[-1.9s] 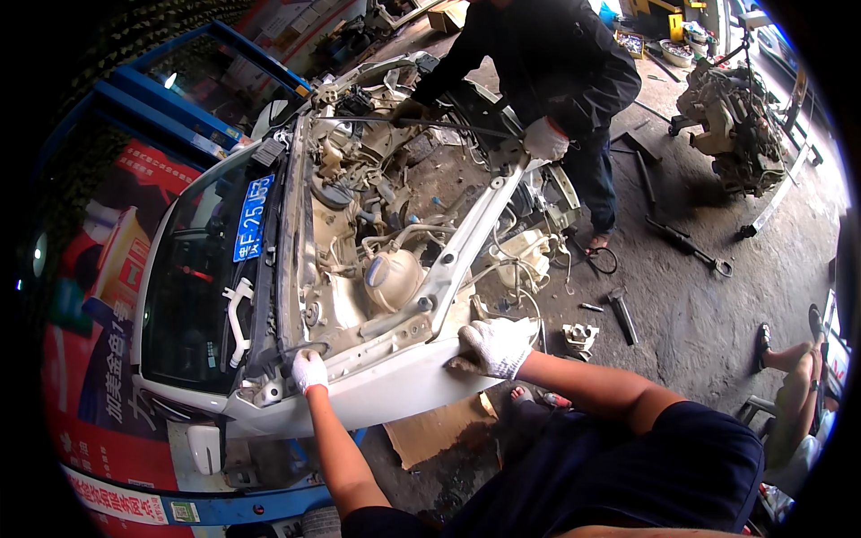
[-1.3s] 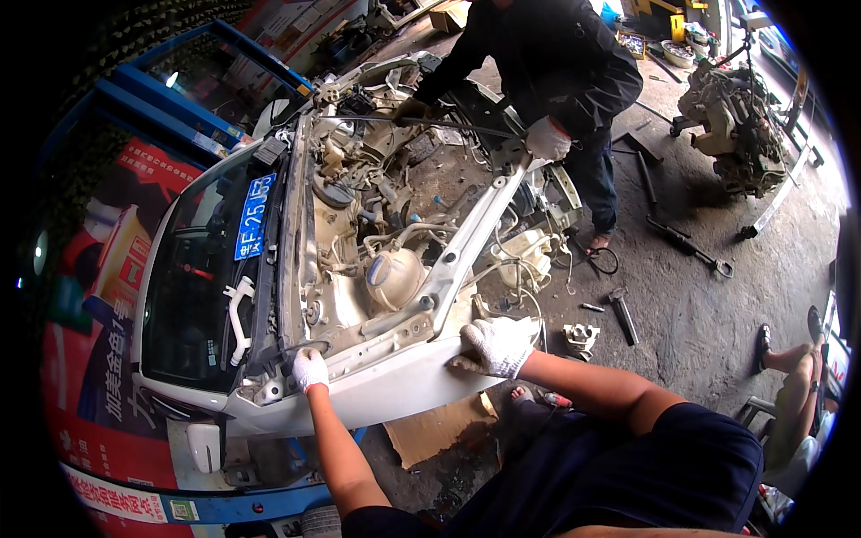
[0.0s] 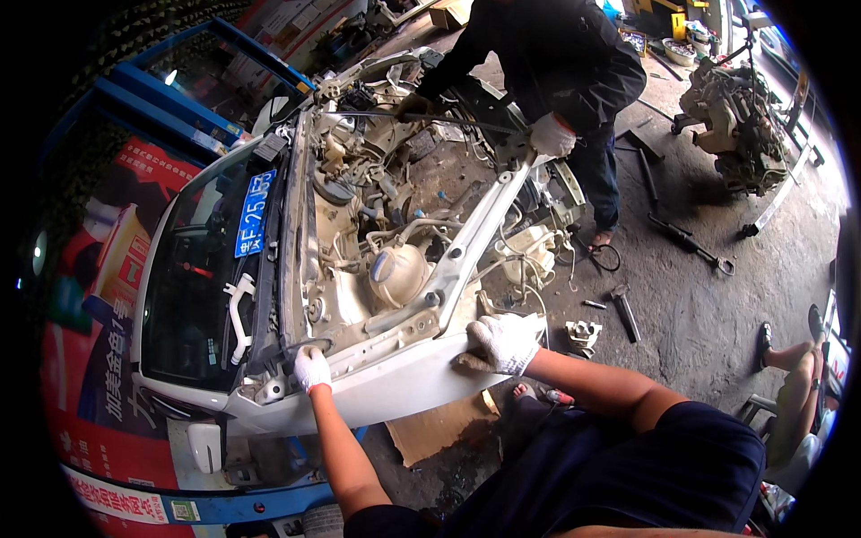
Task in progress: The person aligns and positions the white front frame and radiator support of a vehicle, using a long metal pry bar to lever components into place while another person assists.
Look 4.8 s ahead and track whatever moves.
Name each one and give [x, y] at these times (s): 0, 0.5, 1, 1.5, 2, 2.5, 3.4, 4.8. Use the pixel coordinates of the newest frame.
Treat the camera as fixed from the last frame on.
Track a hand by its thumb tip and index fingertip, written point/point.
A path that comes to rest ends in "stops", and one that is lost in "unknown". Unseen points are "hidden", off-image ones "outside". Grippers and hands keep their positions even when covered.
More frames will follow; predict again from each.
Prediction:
left hand: [314, 348]/[314, 349] [313, 348]/[314, 348] [309, 350]/[311, 349] [307, 351]/[310, 349] [308, 350]/[311, 348] [318, 348]/[319, 343] [314, 373]/[307, 361] [311, 379]/[306, 368]
right hand: [464, 360]/[479, 335] [464, 359]/[480, 336] [465, 360]/[477, 334] [464, 360]/[477, 333] [468, 360]/[477, 331] [469, 352]/[478, 326] [422, 297]/[424, 284] [350, 232]/[357, 252]

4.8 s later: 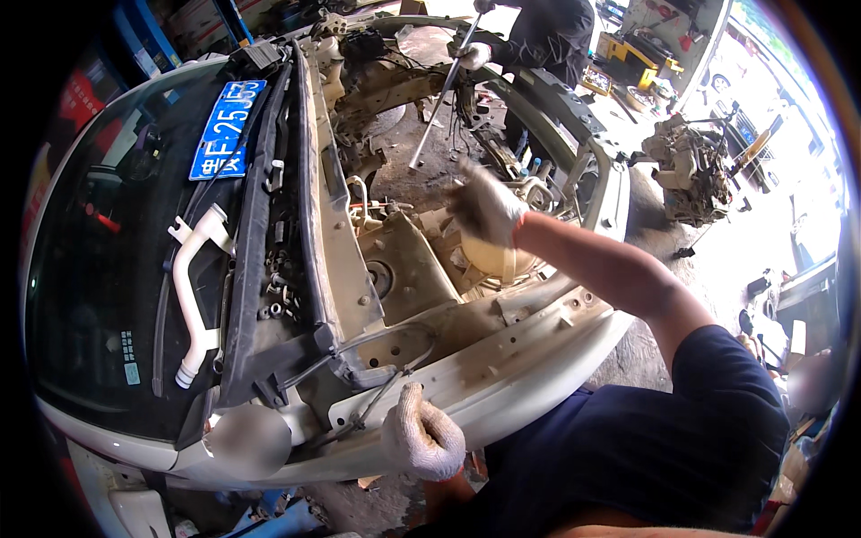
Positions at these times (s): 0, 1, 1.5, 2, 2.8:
long metal ruler: [444, 89] [428, 121] [421, 139] [411, 154] [427, 140]
left hand: [414, 405]/[410, 385] [351, 272]/[355, 239] [352, 250]/[365, 230] [365, 250]/[364, 233] [372, 259]/[365, 237]
right hand: [462, 167]/[448, 199] [384, 190]/[389, 200] [380, 242]/[383, 239] [364, 232]/[372, 231] [378, 216]/[376, 225]

